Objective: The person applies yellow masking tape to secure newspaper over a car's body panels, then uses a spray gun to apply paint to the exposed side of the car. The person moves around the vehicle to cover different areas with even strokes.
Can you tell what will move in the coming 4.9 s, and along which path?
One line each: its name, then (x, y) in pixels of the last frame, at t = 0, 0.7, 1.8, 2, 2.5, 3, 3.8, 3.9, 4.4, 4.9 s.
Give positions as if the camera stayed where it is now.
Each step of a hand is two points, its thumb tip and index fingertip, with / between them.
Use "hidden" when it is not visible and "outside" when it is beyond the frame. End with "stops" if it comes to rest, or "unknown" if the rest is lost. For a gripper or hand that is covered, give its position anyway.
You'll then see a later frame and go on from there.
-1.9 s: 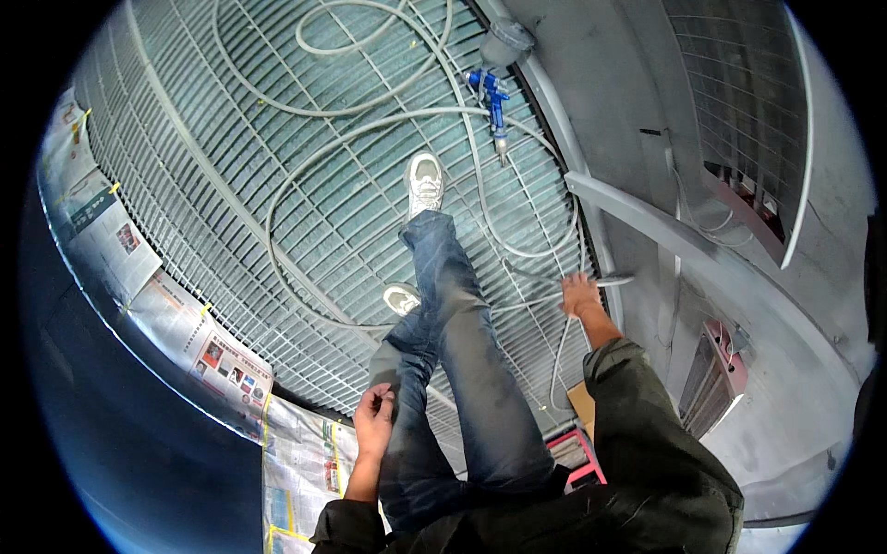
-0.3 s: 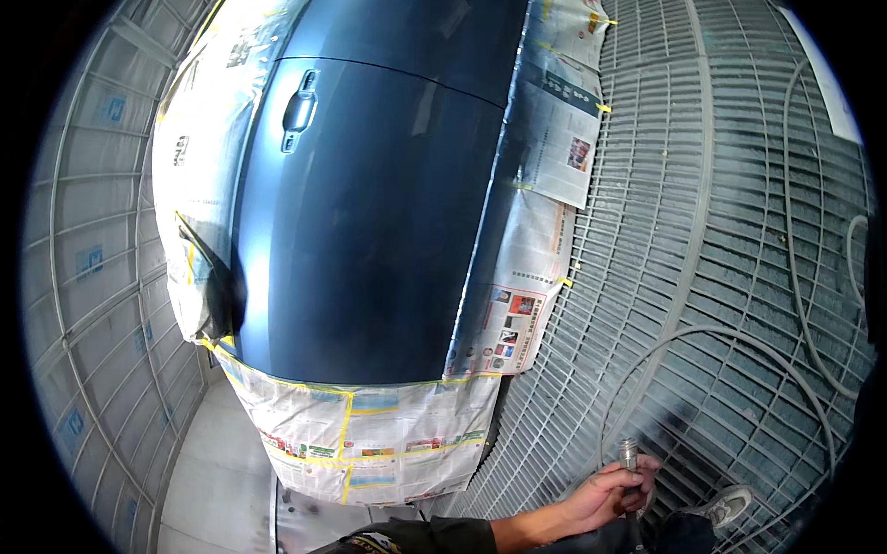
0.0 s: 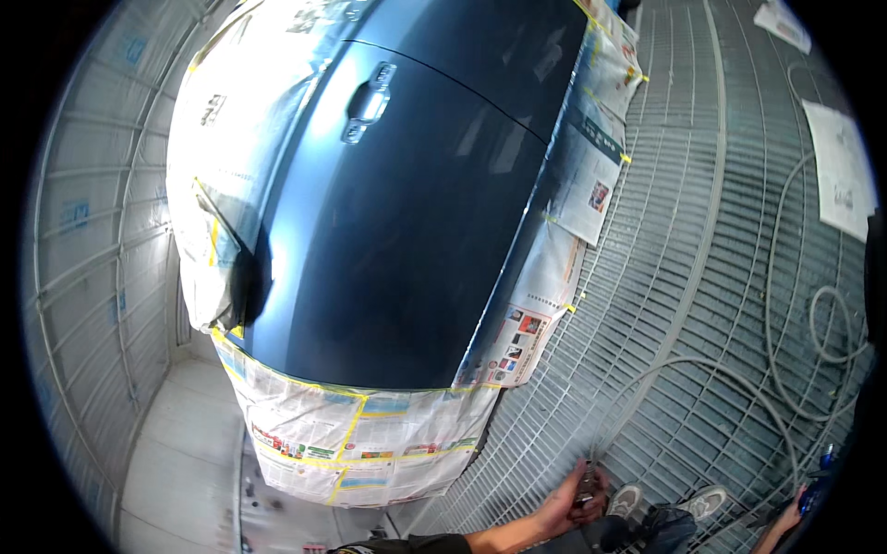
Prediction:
grey air hose: (700, 361) (301, 501) (218, 550) (211, 547) (211, 546) outside outside outside outside outside
left hand: (578, 462)/(606, 484) (298, 549)/outside outside unknown

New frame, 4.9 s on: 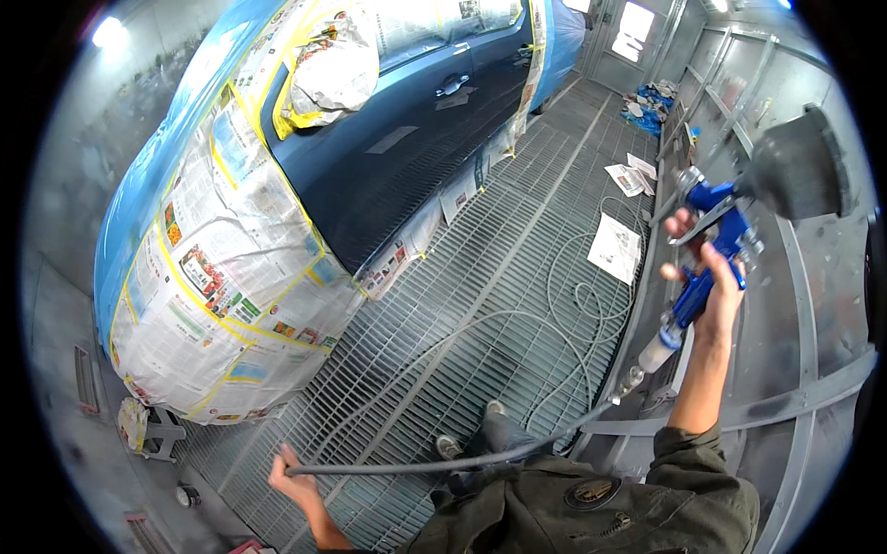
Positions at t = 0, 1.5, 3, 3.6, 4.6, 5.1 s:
blue spray gun with grey paint cup: (726, 222) (696, 218) (657, 196) (627, 192) (625, 205) (621, 189)
grey air hose: (450, 465) (584, 217) (574, 359) (554, 313) (578, 311) (532, 303)
left hand: (280, 447)/(292, 470) (671, 285)/(669, 286) (551, 360)/(552, 363) (598, 283)/(594, 255) (614, 281)/(607, 256) (602, 260)/(595, 236)
right hand: (707, 246)/(697, 210) (693, 217)/(681, 211) (644, 198)/(641, 202) (615, 198)/(612, 199) (634, 216)/(641, 228) (609, 194)/(604, 196)

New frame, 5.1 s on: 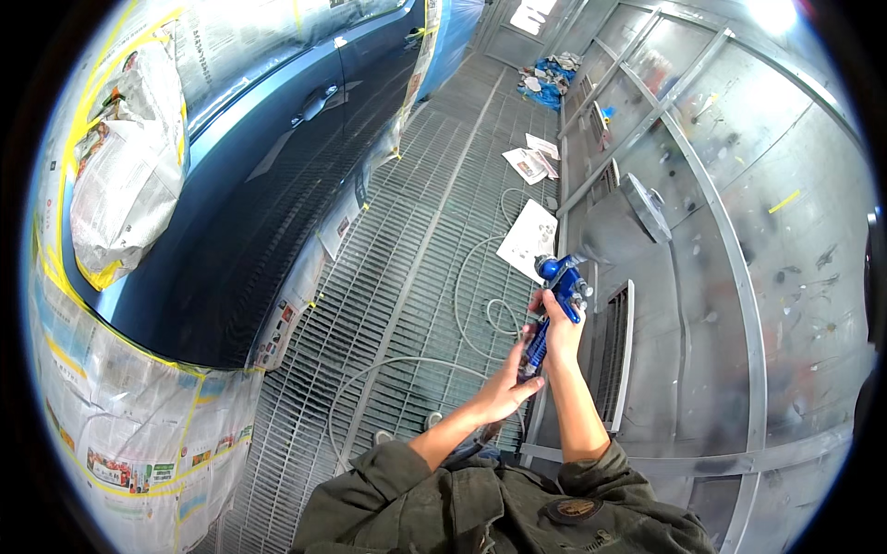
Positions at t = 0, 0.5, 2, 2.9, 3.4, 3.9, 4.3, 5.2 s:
blue spray gun with grey paint cup: (565, 280) (570, 211) (393, 180) (276, 174) (250, 187) (315, 171) (351, 145) (237, 170)
grey air hose: (464, 454) (476, 388) (406, 458) (388, 413) (373, 412) (414, 403) (357, 454) (407, 374)
left hand: (542, 384)/(529, 340) (467, 412)/(458, 407) (329, 516)/(344, 528) (311, 537)/(307, 538) (291, 534)/(297, 536) (300, 525)/(303, 519) (322, 460)/(344, 474) (338, 507)/(345, 503)
right hand: (550, 292)/(543, 291) (552, 221)/(549, 222) (388, 196)/(374, 194) (277, 190)/(262, 193) (251, 219)/(236, 214) (311, 190)/(298, 197) (348, 161)/(337, 173) (252, 188)/(242, 193)

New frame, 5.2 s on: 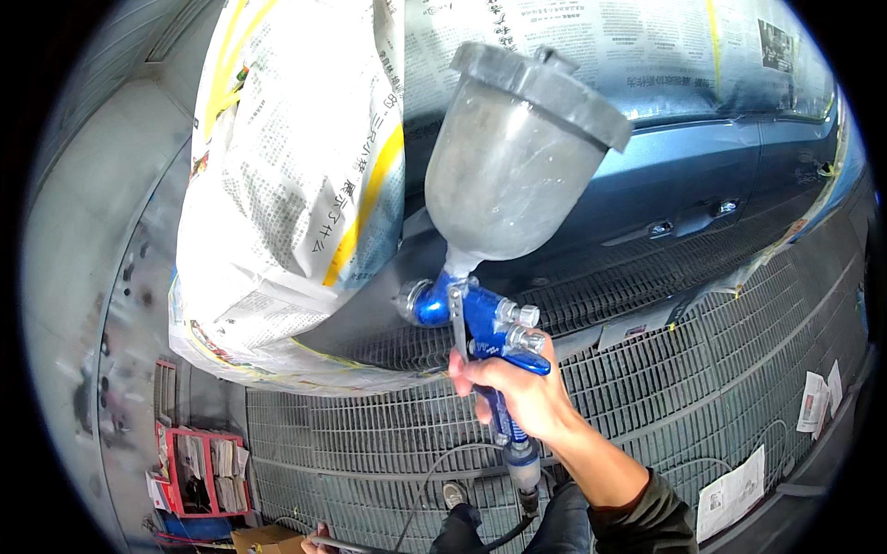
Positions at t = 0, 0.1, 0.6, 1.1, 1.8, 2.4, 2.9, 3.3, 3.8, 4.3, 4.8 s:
blue spray gun with grey paint cup: (478, 305) (497, 296) (752, 212) (843, 172) (803, 185) (572, 307) (452, 359) (628, 275) (801, 195) (804, 221) (704, 287)
grey air hose: (492, 544) (485, 541) (564, 519) (640, 468) (608, 491) (476, 551) outside (480, 526) (597, 486) (630, 465) (527, 502)
left hand: (320, 537)/(325, 542) (320, 532)/(324, 537) (397, 503)/(398, 504) (502, 518)/(499, 517) (468, 524)/(466, 515) (361, 537)/(366, 534) (320, 543)/(335, 540) (347, 525)/(355, 527) (469, 522)/(459, 526) (523, 521)/(512, 528) (410, 525)/(403, 526)
right hand: (473, 368)/(456, 354) (493, 361)/(478, 349) (743, 266)/(735, 263) (837, 203)/(830, 205) (797, 238)/(793, 235) (567, 378)/(539, 320) (454, 410)/(430, 373) (612, 336)/(602, 326) (795, 235)/(786, 232) (796, 256)/(795, 249) (680, 339)/(678, 331)

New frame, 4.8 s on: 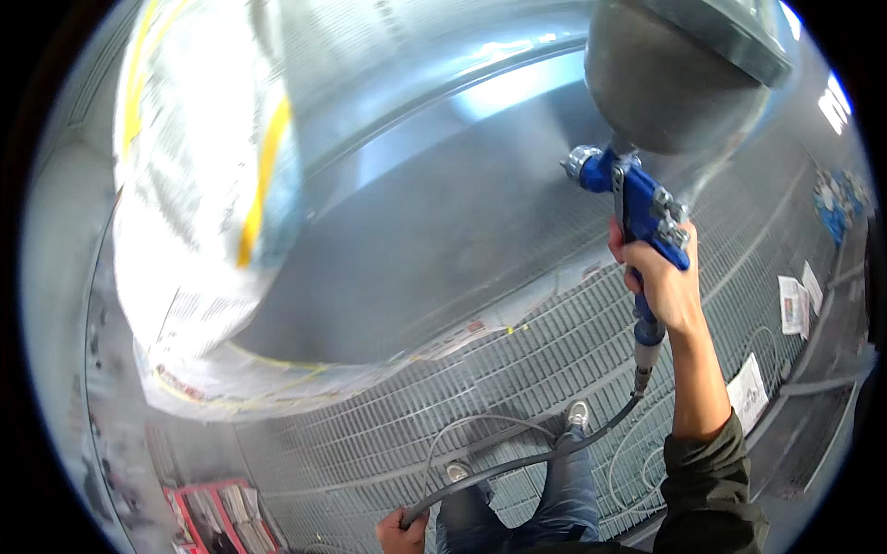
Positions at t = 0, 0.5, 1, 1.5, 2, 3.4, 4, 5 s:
blue spray gun with grey paint cup: (638, 191) (441, 335) (602, 232) (725, 147) (749, 191) (390, 505) (314, 464) (245, 422)
grey air hose: (527, 461) (464, 516) (529, 470) (638, 394) (582, 432) (337, 507) (309, 462) (277, 493)
left hand: (418, 515)/(412, 518) (375, 536)/(368, 540) (433, 523)/(422, 535) (551, 483)/(535, 503) (454, 491)/(437, 501) (252, 479)/(252, 476) (206, 447)/(208, 456) (193, 437)/(192, 445)
right hand: (627, 249)/(622, 242) (455, 388)/(424, 334) (602, 282)/(588, 221) (722, 182)/(719, 177) (739, 223)/(732, 191) (366, 507)/(387, 467) (308, 457)/(320, 426) (237, 438)/(235, 415)

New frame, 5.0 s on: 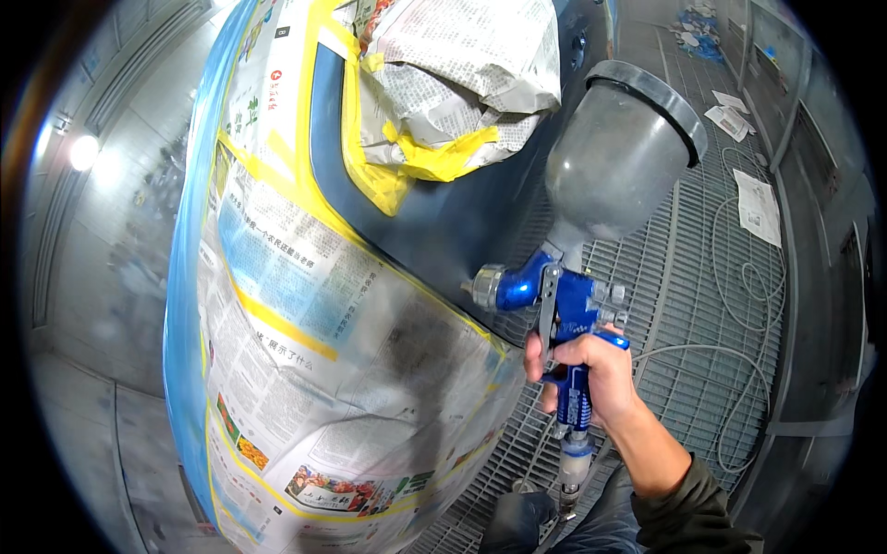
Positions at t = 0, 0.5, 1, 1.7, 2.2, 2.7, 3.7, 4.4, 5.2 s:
blue spray gun with grey paint cup: (571, 294) (629, 130) (657, 120) (607, 296) (630, 152) (641, 93) (650, 389) (657, 380) (459, 245)
grey air hose: (547, 540) (576, 484) (585, 475) (617, 510) (626, 452) (603, 393) (578, 372) (585, 373) (569, 551)
left hand: outside outside outside outside (559, 536)/(543, 550) (558, 528)/(546, 533) (441, 506)/(440, 505) (443, 552)/(442, 548) outside
right hand: (569, 346)/(535, 336) (627, 169)/(611, 171) (657, 156)/(645, 158) (625, 333)/(592, 306) (644, 190)/(633, 189) (641, 118)/(633, 109) (634, 406)/(629, 393) (641, 403)/(633, 390) (485, 358)/(453, 318)

